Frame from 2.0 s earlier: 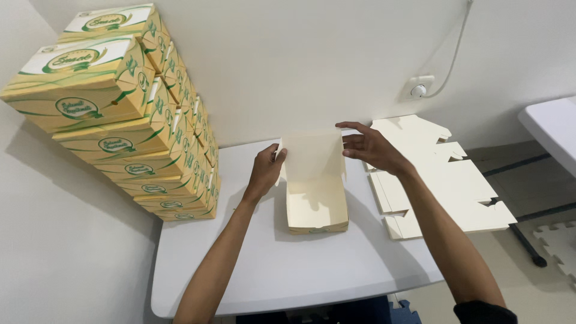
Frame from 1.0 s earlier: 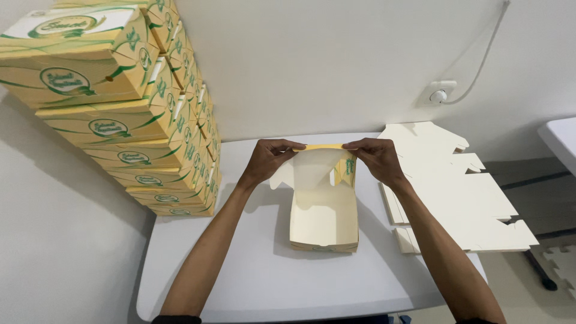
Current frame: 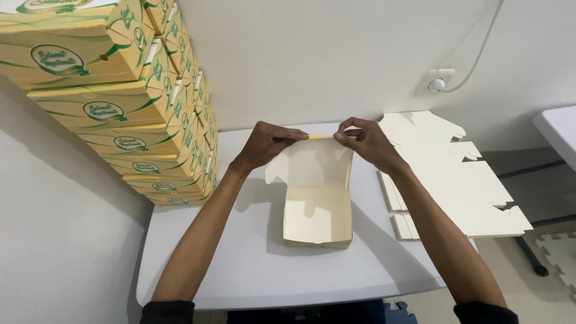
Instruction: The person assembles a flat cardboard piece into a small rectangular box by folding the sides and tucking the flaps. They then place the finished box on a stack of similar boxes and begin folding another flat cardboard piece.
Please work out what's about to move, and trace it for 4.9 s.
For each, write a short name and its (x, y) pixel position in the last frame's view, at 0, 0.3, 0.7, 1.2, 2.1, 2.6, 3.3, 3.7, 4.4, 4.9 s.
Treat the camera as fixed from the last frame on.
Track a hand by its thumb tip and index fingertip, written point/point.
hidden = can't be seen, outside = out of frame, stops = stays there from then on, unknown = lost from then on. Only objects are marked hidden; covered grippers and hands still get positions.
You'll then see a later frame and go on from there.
yellow and green snack box: (318, 192) (318, 190) (318, 187) (316, 185) (317, 179) (315, 190) (316, 187) (315, 184) stops
left hand: (298, 140)/(308, 137) (302, 136)/(309, 123) (305, 136)/(307, 137) (302, 136)/(303, 134) (284, 151)/(281, 140) (285, 171)/(289, 151) (288, 182)/(290, 163) (290, 190)/(294, 170) (292, 201)/(300, 185) (291, 195)/(300, 183)
right hand: (337, 137)/(336, 132) (331, 141)/(330, 133) (327, 140)/(326, 132) (343, 129)/(337, 125) (344, 152)/(342, 122) (350, 182)/(345, 157) (342, 185)/(338, 168) (343, 191)/(338, 178) (336, 202)/(330, 189) (337, 196)/(328, 188)

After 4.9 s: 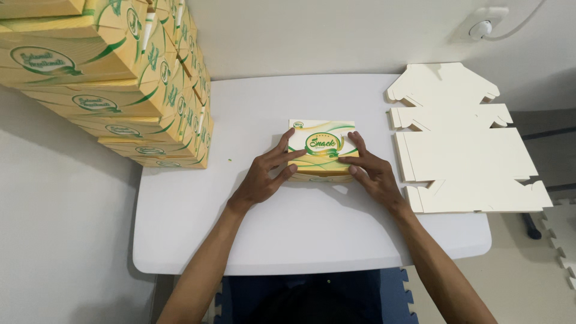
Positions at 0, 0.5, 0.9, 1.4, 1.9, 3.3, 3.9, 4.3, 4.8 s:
yellow and green snack box: (322, 150) (321, 146) (312, 130) (308, 132) (305, 133) (308, 130) (292, 185) (179, 203) (170, 192)
left hand: (297, 167)/(307, 152) (297, 162)/(305, 147) (294, 146)/(289, 123) (292, 141)/(281, 118) (303, 144)/(281, 118) (310, 160)/(285, 120) (275, 219)/(267, 179) (167, 239)/(145, 208) (156, 231)/(125, 200)
right hand: (348, 167)/(339, 158) (343, 166)/(334, 158) (333, 132)/(326, 116) (335, 128)/(327, 108) (329, 134)/(323, 114) (342, 126)/(339, 106) (352, 132)/(341, 113) (344, 133)/(335, 120) (341, 134)/(333, 119)

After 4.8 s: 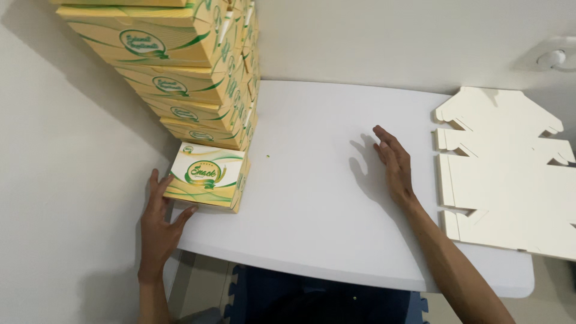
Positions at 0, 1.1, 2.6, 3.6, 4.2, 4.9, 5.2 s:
yellow and green snack box: (207, 176) (193, 173) (193, 173) (186, 177) (186, 178) (190, 175) (192, 175)
tall stack of yellow snack boxes: (180, 65) (180, 65) (168, 56) (162, 65) (164, 68) (175, 64) (175, 64)
left hand: (193, 208)/(172, 175) (349, 149)/(347, 141) (292, 110)/(283, 93) (283, 112)/(274, 94) stops
right hand: (383, 144)/(376, 129) (375, 153)/(369, 128) (379, 156)/(378, 132) (382, 152)/(382, 130) (390, 154)/(390, 132) (399, 159)/(401, 137) (398, 159)/(400, 137)

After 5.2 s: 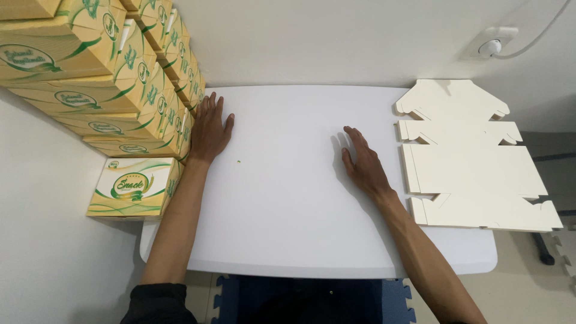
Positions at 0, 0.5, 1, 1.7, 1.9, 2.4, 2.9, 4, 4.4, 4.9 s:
flat die-cut cardboard box blank: (466, 154) (466, 154) (466, 154) (455, 154) (444, 152) (340, 151) (315, 153) (313, 158) (311, 180) (362, 143)
left hand: (232, 114)/(221, 99) (249, 121)/(240, 102) (274, 134)/(270, 117) (274, 134)/(269, 117) (274, 135)/(271, 118) (271, 130)/(274, 114) (279, 143)/(284, 129) (286, 145)/(279, 129) (292, 156)/(290, 131) (285, 139)/(280, 116)
right hand: (346, 150)/(346, 129) (346, 150)/(345, 129) (370, 143)/(368, 123) (402, 172)/(408, 165) (390, 167)/(396, 158) (291, 174)/(298, 164) (289, 167)/(287, 157) (373, 136)/(383, 120) (384, 136)/(394, 138) (408, 178)/(408, 191)

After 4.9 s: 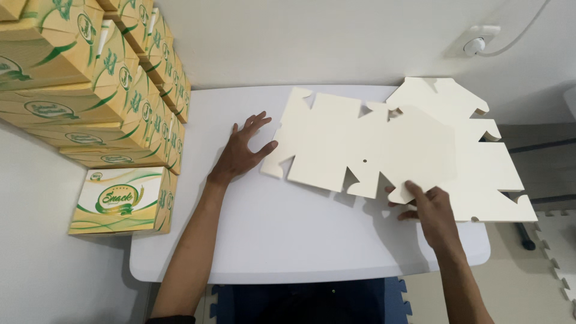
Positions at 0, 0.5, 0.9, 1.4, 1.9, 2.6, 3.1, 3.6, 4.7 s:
flat die-cut cardboard box blank: (360, 147) (327, 185) (329, 198) (317, 201) (317, 191) (331, 143) (331, 136) (329, 130) (320, 128)
left hand: (279, 144)/(273, 120) (295, 178)/(304, 160) (291, 185)/(310, 168) (302, 174)/(299, 133) (285, 150)/(291, 136) (256, 182)/(285, 143) (291, 159)/(288, 155) (290, 153)/(283, 144) (286, 146)/(272, 144)
right hand: (405, 179)/(403, 190) (338, 275)/(343, 237) (377, 231)/(393, 197) (367, 234)/(372, 215) (356, 214)/(350, 202) (352, 168)/(360, 158) (354, 155)/(366, 155) (355, 155)/(368, 148) (341, 157)/(366, 132)

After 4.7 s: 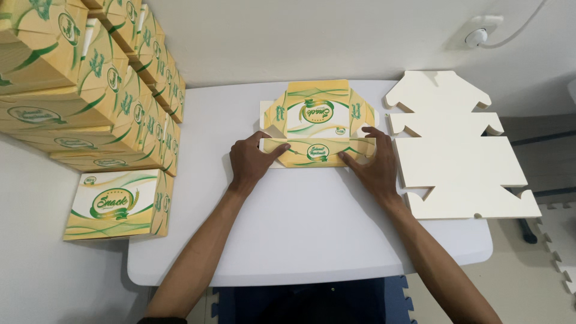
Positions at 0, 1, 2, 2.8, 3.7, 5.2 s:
flat die-cut cardboard box blank: (318, 126) (313, 132) (314, 133) (316, 136) (315, 148) (314, 163)
left hand: (283, 145)/(268, 143) (289, 151)/(272, 143) (289, 153)/(267, 112) (290, 155)/(274, 115) (285, 159)/(275, 147) (280, 177)/(291, 177)
right hand: (340, 155)/(365, 130) (336, 157)/(353, 140) (340, 155)/(336, 102) (344, 152)/(359, 122) (349, 161)/(350, 153) (347, 179)/(336, 176)

